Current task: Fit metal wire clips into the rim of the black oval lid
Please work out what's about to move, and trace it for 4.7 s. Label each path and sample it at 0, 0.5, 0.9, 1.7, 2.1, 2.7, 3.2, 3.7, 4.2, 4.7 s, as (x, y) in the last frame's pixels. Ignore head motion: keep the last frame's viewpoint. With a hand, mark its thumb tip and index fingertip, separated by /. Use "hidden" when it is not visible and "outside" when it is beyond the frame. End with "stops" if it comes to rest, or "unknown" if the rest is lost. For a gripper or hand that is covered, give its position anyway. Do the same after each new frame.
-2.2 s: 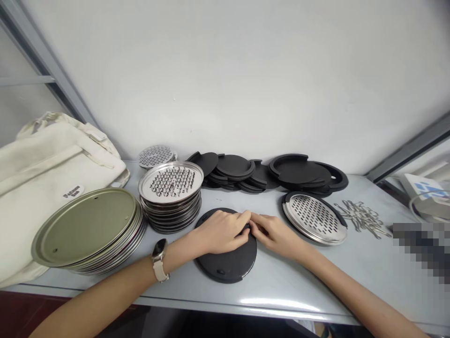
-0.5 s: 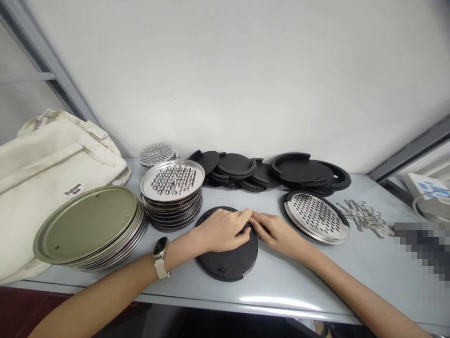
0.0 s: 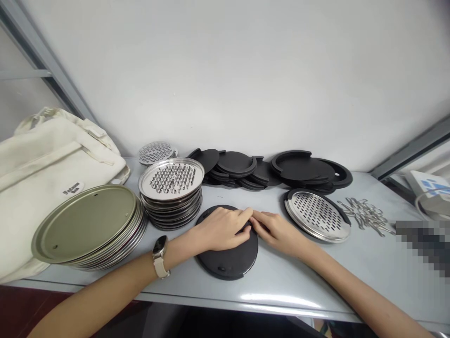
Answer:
right hand: (252, 221)/(251, 227) (252, 222)/(251, 227) (253, 223)/(258, 234) (252, 219)/(250, 227) (252, 220)/(251, 227) (253, 221)/(252, 226) (253, 220)/(251, 227) (253, 222)/(253, 230) (252, 220)/(249, 225) (253, 220)/(256, 231)

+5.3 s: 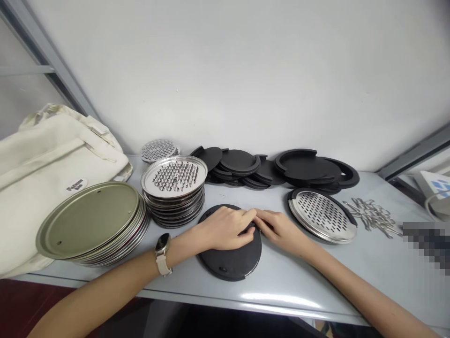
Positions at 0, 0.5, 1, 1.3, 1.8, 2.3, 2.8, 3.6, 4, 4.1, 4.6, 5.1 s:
black oval lid: (229, 243) (230, 244) (231, 243) (230, 241) (230, 241) (227, 233) (229, 242) stops
left hand: (252, 228)/(248, 225) (252, 232)/(250, 227) (252, 226)/(242, 223) (250, 223)/(241, 221) (250, 223)/(240, 222) (246, 215)/(239, 215) (252, 227)/(245, 224) stops
right hand: (254, 218)/(254, 226) (254, 219)/(258, 230) (255, 219)/(261, 229) (255, 218)/(263, 228) (256, 218)/(262, 228) (256, 217)/(267, 230) (255, 218)/(259, 231) (255, 218)/(262, 230) (255, 220)/(258, 229) stops

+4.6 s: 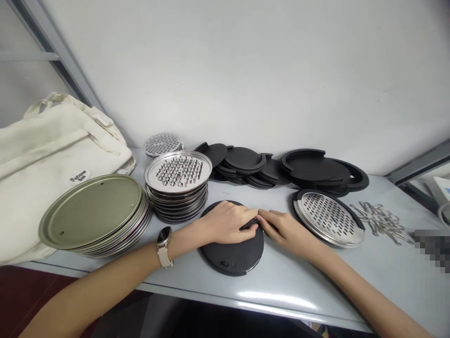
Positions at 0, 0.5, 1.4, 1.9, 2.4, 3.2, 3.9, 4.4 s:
right hand: (259, 219)/(263, 229) (259, 219)/(261, 228) (259, 219)/(261, 229) (259, 218)/(260, 227) (259, 219)/(260, 228) (260, 216)/(265, 227) (259, 218)/(260, 229) (263, 220)/(274, 232)

